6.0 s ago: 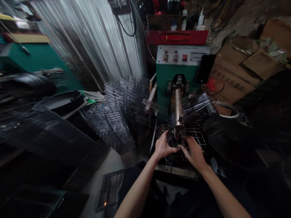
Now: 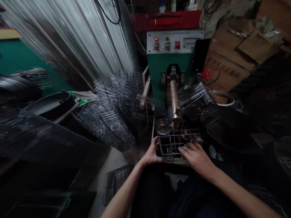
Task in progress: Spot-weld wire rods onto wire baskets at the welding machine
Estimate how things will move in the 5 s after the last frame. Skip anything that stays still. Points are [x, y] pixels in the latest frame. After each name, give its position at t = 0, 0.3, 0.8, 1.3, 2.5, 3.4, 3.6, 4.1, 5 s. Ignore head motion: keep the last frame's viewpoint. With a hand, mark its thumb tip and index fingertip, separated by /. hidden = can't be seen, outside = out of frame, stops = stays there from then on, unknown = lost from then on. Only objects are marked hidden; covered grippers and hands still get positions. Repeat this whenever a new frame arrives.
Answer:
wire basket: [179, 146] [178, 145] [175, 140] [173, 135] [174, 131] [181, 146] stops
bunch of short wire rods: [186, 148] [184, 148] [182, 143] [181, 135] [191, 137] [183, 149] stops
left hand: [164, 161]/[160, 137] [163, 160]/[159, 137] [163, 156]/[157, 135] [163, 148]/[158, 130] [162, 145]/[158, 127] [174, 156]/[168, 135] stops
right hand: [187, 153]/[179, 149] [186, 153]/[178, 149] [184, 148]/[175, 144] [179, 138]/[180, 139] [194, 140]/[192, 138] [183, 154]/[177, 151] [187, 154]/[178, 150] [187, 154]/[178, 151] [184, 156]/[178, 154]

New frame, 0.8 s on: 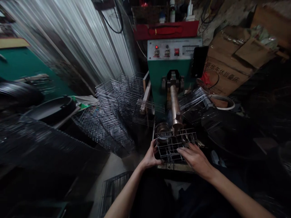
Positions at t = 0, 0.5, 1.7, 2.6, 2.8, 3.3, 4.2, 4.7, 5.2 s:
wire basket: [176, 146] [174, 140] [175, 136] [182, 152] [183, 153] [182, 150] [182, 152] [181, 149] [179, 146]
bunch of short wire rods: [184, 148] [182, 140] [193, 143] [184, 156] [184, 156] [185, 157] [185, 157] [186, 153] [184, 149]
left hand: [164, 163]/[158, 140] [164, 154]/[158, 135] [163, 150]/[158, 132] [175, 163]/[169, 140] [175, 162]/[169, 141] [176, 162]/[169, 142] [176, 163]/[169, 141] [175, 159]/[169, 138] [175, 153]/[167, 133]
right hand: [185, 154]/[176, 150] [180, 143]/[181, 145] [195, 145]/[194, 144] [184, 161]/[178, 158] [188, 161]/[179, 156] [189, 161]/[179, 157] [186, 163]/[179, 161] [184, 159]/[179, 159] [182, 151]/[179, 152]

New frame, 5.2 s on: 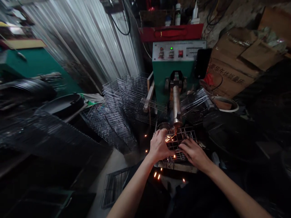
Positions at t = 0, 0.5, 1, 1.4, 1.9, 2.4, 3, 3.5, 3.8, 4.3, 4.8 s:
wire basket: [179, 144] [177, 139] [175, 134] [174, 135] [175, 160] [180, 150] [181, 144] [180, 142] [177, 140] [176, 136] [174, 134]
bunch of short wire rods: [183, 146] [185, 144] [188, 137] [200, 145] [206, 171] [182, 157] [183, 148] [183, 145] [183, 142] [184, 138] [181, 135]
left hand: [174, 150]/[168, 130] [172, 140]/[167, 124] [169, 138]/[161, 115] [163, 148]/[158, 130] [162, 171]/[160, 142] [173, 164]/[170, 133] [175, 154]/[171, 125] [174, 150]/[170, 122] [173, 143]/[169, 117] [171, 140]/[169, 114] [171, 136]/[168, 111]
right hand: [182, 148]/[179, 149] [180, 138]/[182, 137] [186, 134]/[183, 136] [202, 145]/[206, 146] [200, 172]/[192, 167] [182, 161]/[176, 158] [186, 153]/[178, 148] [185, 149]/[178, 145] [180, 140]/[180, 140] [183, 137]/[181, 137] [181, 133]/[178, 133]

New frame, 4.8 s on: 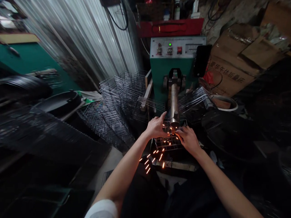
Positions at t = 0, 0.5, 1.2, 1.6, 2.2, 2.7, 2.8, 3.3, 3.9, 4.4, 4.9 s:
wire basket: [171, 134] [171, 134] [177, 161] [180, 150] [179, 151] [178, 145] [178, 143] [176, 139] [172, 134] [174, 129] [174, 129]
bunch of short wire rods: [179, 135] [196, 141] [179, 162] [180, 154] [180, 155] [180, 147] [180, 146] hidden hidden hidden hidden
left hand: [169, 136]/[166, 111] [159, 149]/[153, 130] [172, 166]/[169, 137] [172, 158]/[170, 133] [173, 160]/[168, 135] [173, 152]/[168, 129] [174, 151]/[168, 130] [173, 143]/[167, 123] [171, 136]/[166, 115] [160, 119]/[162, 120] [162, 116]/[163, 116]
right hand: [179, 134]/[175, 133] [194, 145]/[198, 140] [177, 166]/[174, 163] [182, 159]/[175, 154] [182, 159]/[174, 155] [181, 151]/[174, 147] [180, 150]/[174, 147] [178, 140]/[179, 140] [179, 133]/[179, 133] [185, 116]/[185, 117] [184, 115]/[186, 115]

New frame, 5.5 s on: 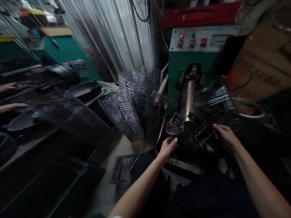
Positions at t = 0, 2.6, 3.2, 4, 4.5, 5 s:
wire basket: [191, 131] [126, 176] stops
bent wire grid basket body: hidden [183, 201] [196, 192] [196, 192] [200, 212] [203, 215]
rectangular wire frame: hidden hidden hidden [221, 105] [226, 106] [266, 206]
left hand: [177, 139]/[177, 140] [146, 106]/[145, 102] [151, 101]/[152, 101] unknown
right hand: [214, 125]/[214, 130] [199, 166]/[199, 167] [237, 115]/[238, 111] [237, 107]/[237, 106] [249, 110]/[241, 104] outside

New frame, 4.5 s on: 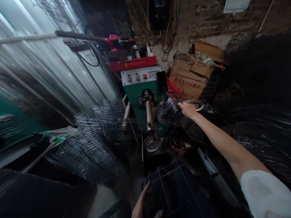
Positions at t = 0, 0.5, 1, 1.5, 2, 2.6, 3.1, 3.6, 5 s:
bent wire grid basket body: [175, 191] [176, 191] [173, 205] [175, 199] [176, 202] [178, 203] [177, 197] outside [179, 204]
wire grid panel: hidden hidden hidden hidden hidden hidden hidden [147, 179] [177, 197]
rectangular wire frame: [171, 110] [191, 154] [181, 207] [179, 197] [180, 202] [181, 204] [180, 198] outside [180, 205]
left hand: [158, 209]/[149, 182] [152, 198]/[152, 182] [147, 199]/[151, 190] [151, 193]/[149, 181] [152, 201]/[151, 184] [152, 202]/[151, 187] outside/[149, 188] [115, 207]/[115, 184] outside/[150, 188]
right hand: [183, 107]/[179, 105] [205, 131]/[201, 126] [191, 175]/[187, 165] [191, 170]/[187, 159] [192, 181]/[186, 167] [195, 183]/[190, 171] outside/[197, 181] [191, 206]/[182, 170] outside/[194, 175]

